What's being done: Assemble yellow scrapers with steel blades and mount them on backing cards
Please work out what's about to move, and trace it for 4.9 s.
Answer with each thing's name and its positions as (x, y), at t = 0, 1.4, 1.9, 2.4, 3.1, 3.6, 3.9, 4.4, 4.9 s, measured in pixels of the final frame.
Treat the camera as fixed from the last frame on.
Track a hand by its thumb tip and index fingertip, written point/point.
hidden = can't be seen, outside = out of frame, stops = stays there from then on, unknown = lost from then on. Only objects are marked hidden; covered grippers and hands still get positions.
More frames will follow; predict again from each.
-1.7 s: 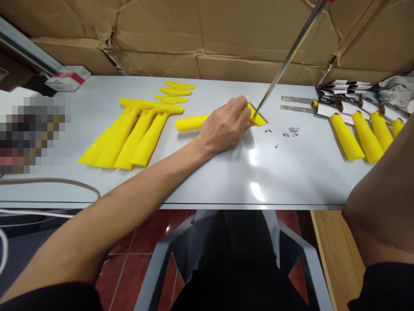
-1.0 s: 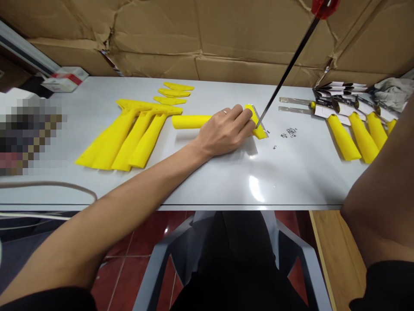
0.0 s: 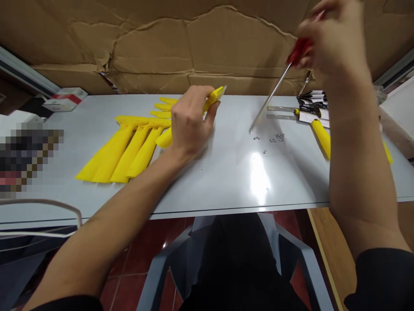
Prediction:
assembled yellow scraper: (208, 102) (206, 107) (158, 83) (152, 83) (146, 77) (174, 96) (205, 110) (233, 131) (239, 116)
black and white backing card: hidden hidden (265, 82) (229, 130) (225, 132) (227, 130) (238, 113) (228, 94) (219, 91)
left hand: (215, 106)/(217, 95) (225, 107)/(223, 104) (170, 46)/(184, 86) (152, 33)/(175, 65) (124, 28)/(161, 53) (194, 54)/(206, 86) (222, 82)/(224, 103) (226, 97)/(212, 73) (220, 93)/(200, 103)

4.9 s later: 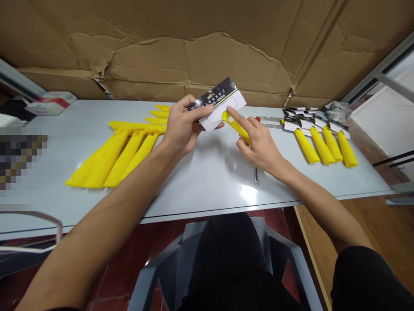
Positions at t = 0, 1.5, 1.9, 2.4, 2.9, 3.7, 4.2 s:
assembled yellow scraper: (235, 125) hidden hidden hidden (340, 143) stops
black and white backing card: (217, 104) hidden hidden hidden (332, 125) stops
yellow scraper handle: (108, 157) (108, 157) (108, 157) (115, 148) (122, 139) (208, 153) (207, 148)
steel blade: (270, 119) (270, 119) (270, 119) (270, 119) (270, 119) (267, 118) (272, 103)
left hand: (218, 105)/(200, 113) (219, 119)/(221, 124) (225, 116)/(220, 124) (151, 129)/(132, 122) (146, 130)/(123, 125) (228, 144)/(227, 114) (227, 117)/(219, 107)

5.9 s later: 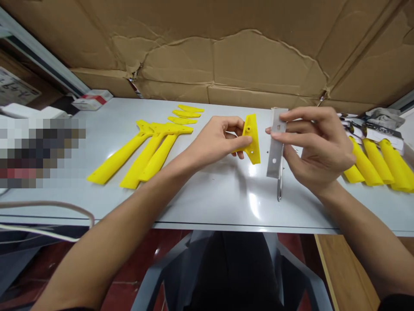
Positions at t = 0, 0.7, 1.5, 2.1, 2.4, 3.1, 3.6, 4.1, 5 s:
yellow scraper handle: (245, 141) (256, 148) (246, 143) (246, 147) (242, 148) (240, 149) (233, 162) (239, 166) (240, 152)
steel blade: (277, 143) (272, 145) (290, 117) (266, 142) (262, 146) (257, 146) (263, 141) (260, 170) (252, 151)
yellow clamp plate: (190, 109) (190, 109) (190, 109) (190, 109) (190, 109) (190, 109) (190, 109) (189, 108) (282, 118)
left hand: (255, 141)/(252, 140) (262, 149)/(259, 147) (269, 139)/(255, 141) (270, 154)/(259, 148) (271, 152)/(254, 148) (262, 156)/(251, 152) (279, 156)/(259, 150) (257, 178)/(242, 170) (254, 163)/(244, 157)
right hand: (275, 141)/(272, 136) (266, 148)/(278, 152) (283, 130)/(282, 126) (263, 146)/(278, 98) (259, 144)/(260, 134) (252, 147)/(257, 146) (265, 127)/(262, 120) (196, 109)/(200, 107) (289, 94)/(287, 102)

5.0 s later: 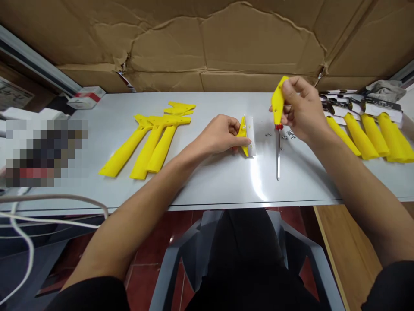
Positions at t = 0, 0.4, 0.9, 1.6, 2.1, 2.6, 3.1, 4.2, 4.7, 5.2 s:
yellow scraper handle: (239, 136) (238, 132) (235, 132) (234, 131) (232, 123) (230, 123) (232, 125) (235, 127) (244, 132) (245, 132)
steel blade: (251, 136) (246, 122) (258, 146) (265, 164) (265, 164) (264, 163) (258, 156) (246, 149) (259, 123) (260, 127)
yellow clamp plate: (279, 100) (253, 127) (252, 125) (246, 127) (243, 117) (243, 115) (242, 119) (242, 122) (252, 130) (253, 131)
left hand: (254, 148)/(244, 142) (250, 141)/(244, 135) (247, 143)/(247, 129) (258, 138)/(247, 130) (251, 129)/(245, 124) (251, 126)/(244, 91) (249, 130)/(246, 98) (245, 133)/(242, 104) (255, 141)/(248, 112) (258, 141)/(250, 113)
right hand: (285, 74)/(284, 83) (252, 133)/(251, 123) (252, 131)/(256, 127) (244, 134)/(251, 132) (251, 145)/(258, 137) (257, 162)/(255, 146) (263, 162)/(254, 149) (252, 158)/(252, 157) (252, 133)/(258, 133) (250, 132)/(260, 135)

